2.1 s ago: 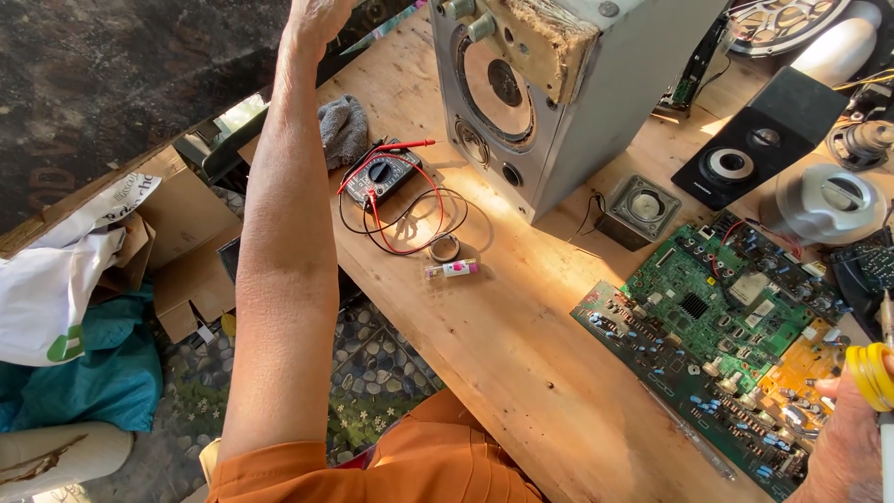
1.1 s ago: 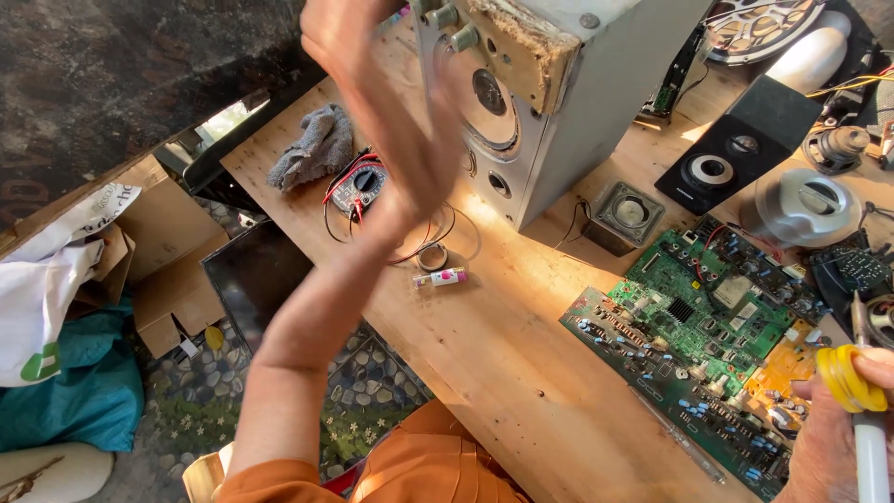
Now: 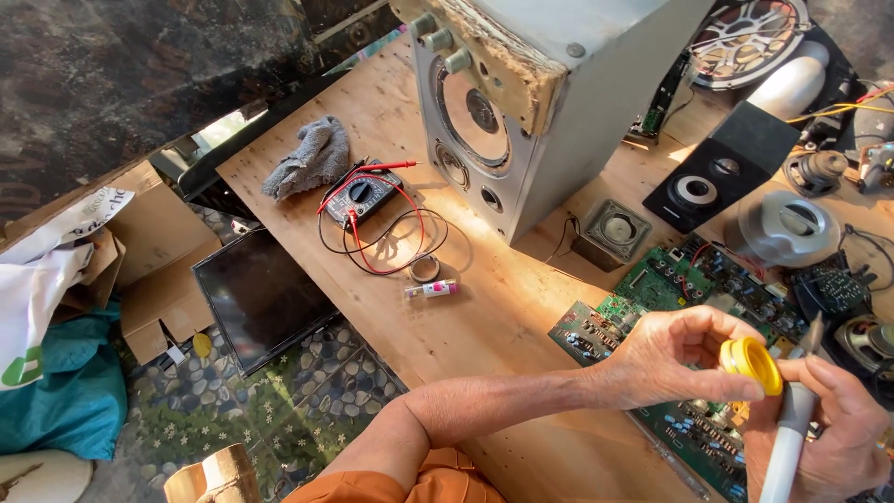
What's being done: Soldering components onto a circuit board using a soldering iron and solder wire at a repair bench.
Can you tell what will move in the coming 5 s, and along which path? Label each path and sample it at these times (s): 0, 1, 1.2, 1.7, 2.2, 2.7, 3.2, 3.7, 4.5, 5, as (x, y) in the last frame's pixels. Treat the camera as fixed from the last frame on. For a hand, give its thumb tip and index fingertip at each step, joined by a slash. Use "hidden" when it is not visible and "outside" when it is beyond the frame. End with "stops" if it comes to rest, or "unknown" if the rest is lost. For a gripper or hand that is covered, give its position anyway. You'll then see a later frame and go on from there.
yellow solder wire spool: (750, 367) (687, 302) (656, 295) (638, 281) (604, 268) (602, 269) (603, 266) (602, 267) (604, 274) (602, 275)
white and grey soldering iron: (789, 436) (785, 423) (849, 443) (826, 400) (717, 338) (713, 344) (722, 345) (696, 344) (690, 348) (687, 347)
left hand: (742, 392)/(755, 343) (685, 306)/(696, 281) (659, 307)/(662, 276) (652, 299)/(643, 260) (617, 281)/(602, 249) (614, 282)/(598, 250) (611, 277)/(600, 247) (615, 281)/(601, 248) (616, 286)/(607, 264) (615, 285)/(607, 265)
right hand: (757, 354)/(816, 363) (780, 353)/(797, 348) (807, 373)/(837, 361) (759, 363)/(776, 344) (666, 318)/(688, 308) (665, 324)/(680, 315) (692, 325)/(705, 317) (665, 325)/(680, 317) (652, 328)/(671, 317) (650, 328)/(667, 320)

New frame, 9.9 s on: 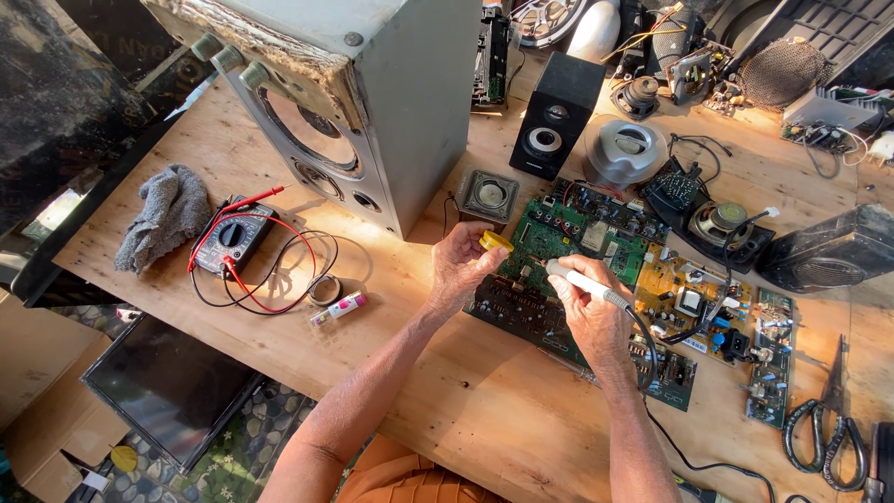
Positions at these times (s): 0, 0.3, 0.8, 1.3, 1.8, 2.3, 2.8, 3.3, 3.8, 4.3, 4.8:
yellow solder wire spool: (496, 243) (495, 242) (496, 243) (495, 243) (506, 247) (550, 280) stops
white and grey soldering iron: (584, 282) (585, 283) (583, 282) (588, 283) (697, 301) (661, 335) (651, 335) stops
left hand: (509, 249)/(493, 225) (508, 250)/(492, 226) (508, 250)/(492, 227) (509, 250)/(493, 227) (517, 252)/(505, 229) (562, 296)/(549, 262) (565, 296)/(551, 263) (561, 294)/(546, 263) stops
right hand: (549, 274)/(560, 261) (550, 275)/(559, 261) (548, 274)/(559, 261) (553, 274)/(563, 261) (654, 281)/(671, 270) (621, 318)/(642, 308) (617, 317)/(635, 305) (615, 319)/(631, 304) stops

